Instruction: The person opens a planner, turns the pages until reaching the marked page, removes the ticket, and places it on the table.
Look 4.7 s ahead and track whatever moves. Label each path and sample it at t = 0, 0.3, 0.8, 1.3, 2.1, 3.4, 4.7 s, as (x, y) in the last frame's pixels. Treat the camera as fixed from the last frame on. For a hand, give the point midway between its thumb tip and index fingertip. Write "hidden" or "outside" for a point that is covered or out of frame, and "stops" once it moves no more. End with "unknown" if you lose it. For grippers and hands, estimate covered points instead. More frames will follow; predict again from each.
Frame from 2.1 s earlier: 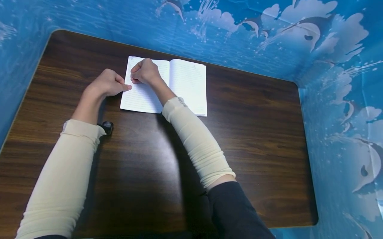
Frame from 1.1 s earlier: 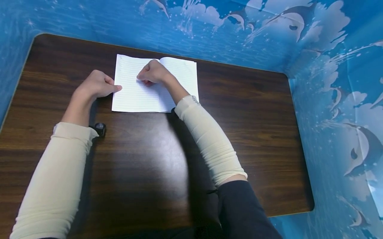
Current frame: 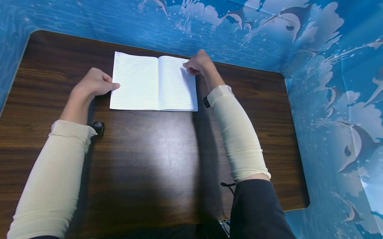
right hand: (180, 66) (187, 69) (186, 73) (186, 71) (186, 71) (179, 59) (147, 48)

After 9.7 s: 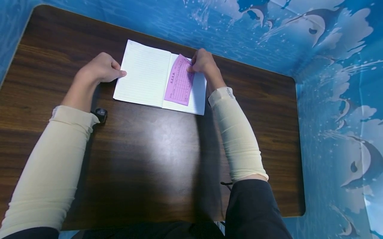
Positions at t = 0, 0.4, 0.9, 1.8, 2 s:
pink paper ticket: (180, 80) (181, 80) (180, 80) (195, 68) (204, 66)
right hand: (185, 65) (184, 66) (185, 66) (205, 59) (215, 57)

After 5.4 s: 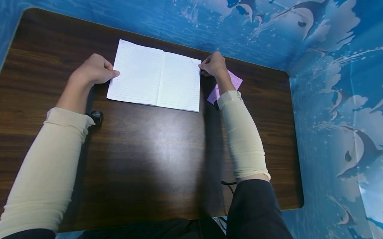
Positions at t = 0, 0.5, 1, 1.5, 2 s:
left hand: (109, 77) (109, 76) (108, 80) (109, 73) (130, 60)

